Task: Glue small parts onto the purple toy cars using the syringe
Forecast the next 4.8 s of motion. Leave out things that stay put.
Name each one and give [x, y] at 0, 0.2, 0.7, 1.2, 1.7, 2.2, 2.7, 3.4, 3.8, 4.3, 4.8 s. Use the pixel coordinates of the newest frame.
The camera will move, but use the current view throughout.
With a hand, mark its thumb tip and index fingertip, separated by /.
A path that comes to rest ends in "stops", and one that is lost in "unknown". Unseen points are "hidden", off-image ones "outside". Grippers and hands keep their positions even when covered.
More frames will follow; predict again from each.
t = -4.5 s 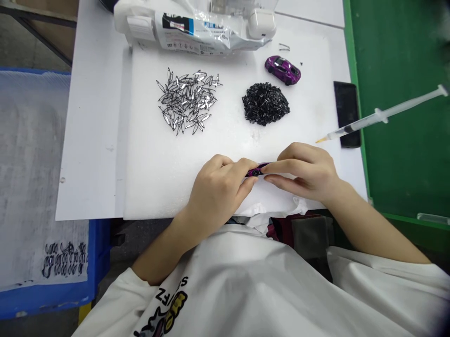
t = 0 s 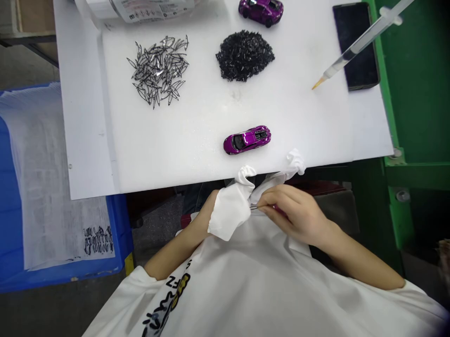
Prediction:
purple toy car: [247, 139] [247, 139] [248, 140] [247, 131] [250, 130] [251, 131] [253, 136] [245, 139] stops
white wiping cloth: hidden [228, 205] [236, 173] stops
small black-edged window piece: [254, 206] [290, 192] [274, 127] [251, 121] [251, 128] [252, 131] hidden hidden hidden hidden hidden
right hand: [265, 205]/[263, 207] [297, 191]/[300, 194] [280, 128]/[279, 128] [260, 115]/[259, 119] [267, 110]/[261, 107] [270, 108]/[263, 107] [268, 115]/[261, 114] [255, 144]/[243, 126] [255, 143]/[244, 128] [260, 146]/[247, 125] [258, 144]/[243, 127]

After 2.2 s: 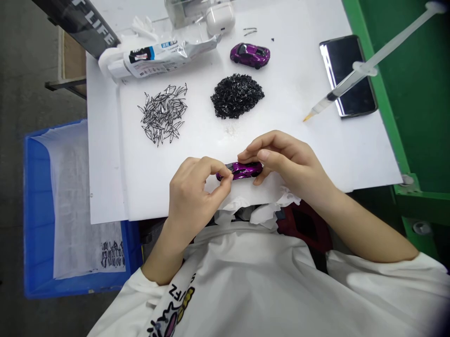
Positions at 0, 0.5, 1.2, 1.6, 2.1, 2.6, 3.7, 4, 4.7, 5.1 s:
left hand: [224, 175]/[226, 178] [227, 179]/[235, 176] [224, 185]/[227, 168] [227, 183]/[229, 169] [224, 185]/[227, 170] [225, 183]/[231, 172] [225, 183]/[227, 177] [224, 184]/[225, 179] stops
right hand: [255, 153]/[249, 152] [253, 161]/[248, 159] [247, 180]/[235, 165] [247, 179]/[235, 167] [252, 182]/[238, 164] [250, 180]/[234, 166] [245, 181]/[231, 162] [245, 180]/[235, 161] [249, 180]/[235, 150] [246, 185]/[234, 159]

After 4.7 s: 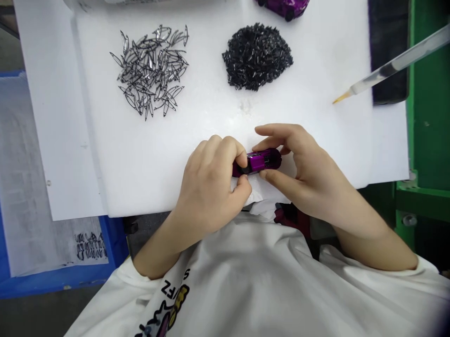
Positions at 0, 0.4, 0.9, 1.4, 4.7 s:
right hand: [267, 171]/[256, 131] [263, 177]/[253, 143] [255, 175]/[245, 143] [249, 174]/[248, 156] unknown

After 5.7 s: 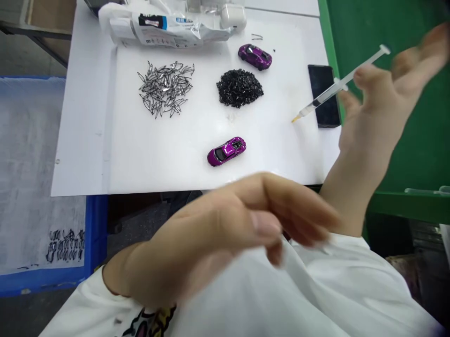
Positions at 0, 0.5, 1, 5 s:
glue syringe with orange tip: [337, 86] [349, 90] [303, 126] [324, 88]
left hand: [198, 192]/[207, 190] [216, 163]/[217, 146] [222, 153]/[219, 147] [220, 155]/[218, 149]

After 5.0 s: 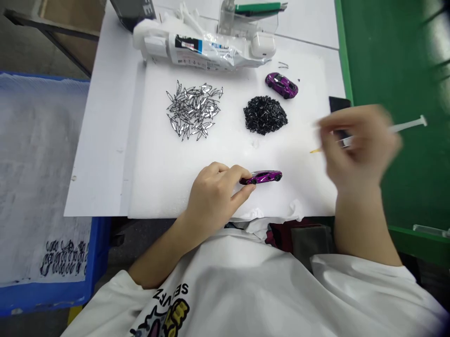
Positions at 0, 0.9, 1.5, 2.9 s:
right hand: [293, 136]/[285, 136] [275, 149]/[277, 153] [278, 152]/[276, 154] [261, 182]/[261, 186]

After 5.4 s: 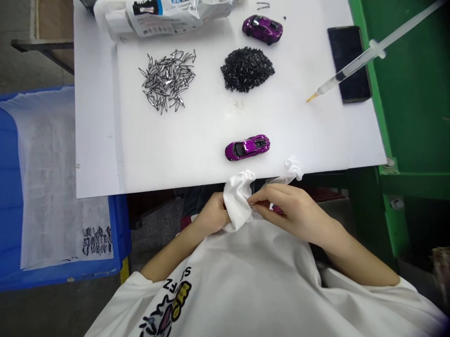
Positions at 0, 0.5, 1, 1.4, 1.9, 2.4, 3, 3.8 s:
white wiping cloth: [238, 199] [239, 199] [237, 194] [236, 186] stops
small black-edged window piece: [251, 205] [253, 205] [279, 192] [271, 143] [253, 138] [255, 137] [252, 138] hidden
left hand: [253, 213]/[246, 211] [248, 214]/[242, 210] [250, 205]/[249, 201] [221, 170]/[224, 156] [238, 151]/[234, 131] [242, 136]/[243, 133] [233, 143]/[239, 138] [236, 150]/[243, 133]
right hand: [257, 207]/[251, 205] [255, 204]/[255, 206] [288, 190]/[285, 191] [278, 143]/[274, 145] [263, 136]/[258, 134] [262, 134]/[257, 131] [273, 126]/[264, 118] [272, 135]/[262, 123]

